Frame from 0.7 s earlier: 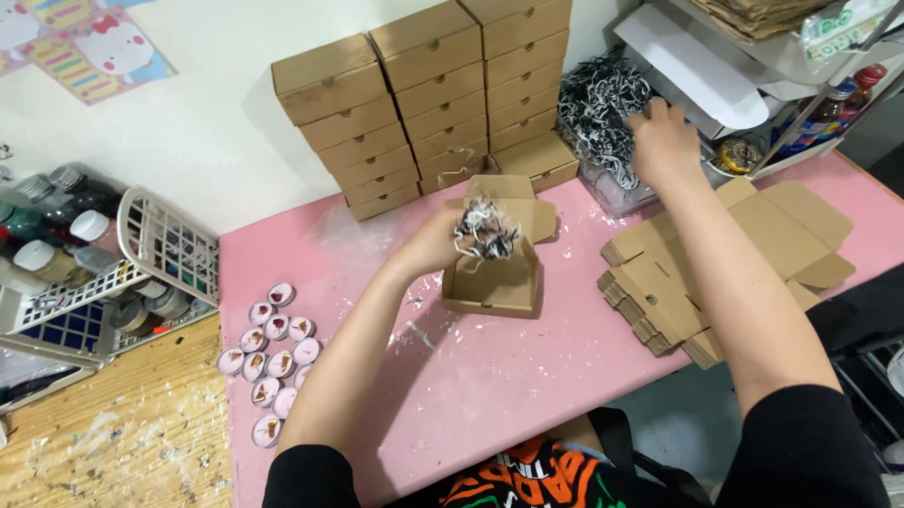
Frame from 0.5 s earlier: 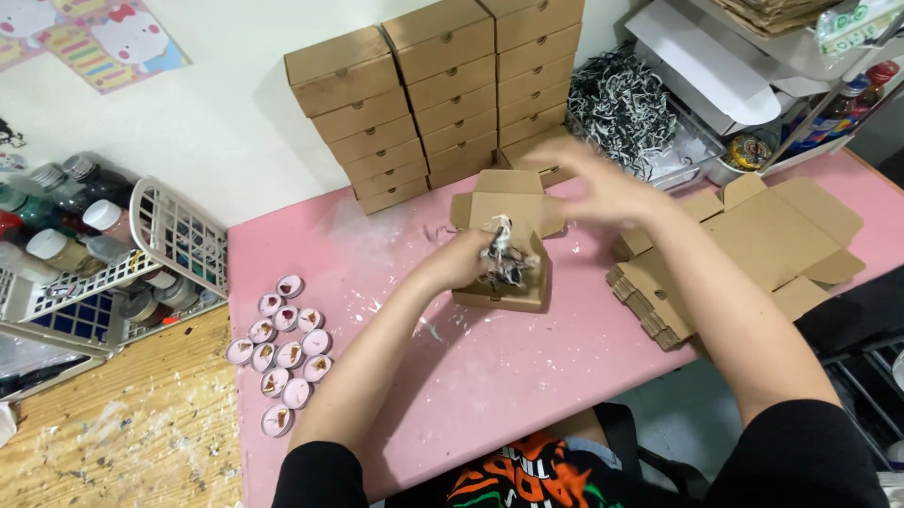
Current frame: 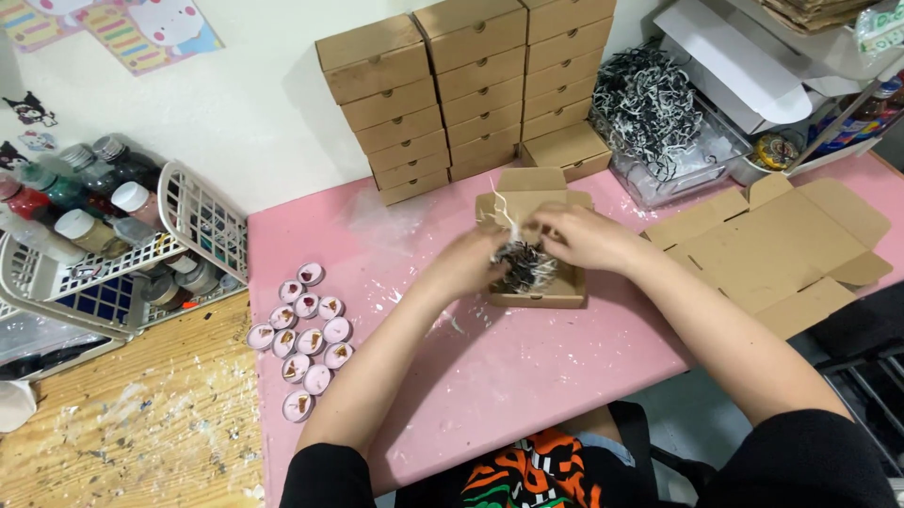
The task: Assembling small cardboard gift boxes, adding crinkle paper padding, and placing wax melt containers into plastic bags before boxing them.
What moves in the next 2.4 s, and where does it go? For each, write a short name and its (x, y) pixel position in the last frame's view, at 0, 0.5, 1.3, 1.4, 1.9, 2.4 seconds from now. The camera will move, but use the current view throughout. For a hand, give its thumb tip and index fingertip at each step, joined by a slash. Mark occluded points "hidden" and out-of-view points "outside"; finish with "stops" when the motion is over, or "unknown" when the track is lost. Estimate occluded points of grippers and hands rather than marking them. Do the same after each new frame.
left hand: (496, 266)/(503, 242) (528, 299)/(537, 250) (510, 302)/(529, 280) (512, 301)/(531, 276) (509, 278)/(516, 246) (470, 255)/(474, 249)
right hand: (545, 246)/(533, 234) (555, 258)/(544, 251) (533, 223)/(550, 202) (501, 244)/(507, 222) (561, 258)/(555, 257) (549, 258)/(546, 259)

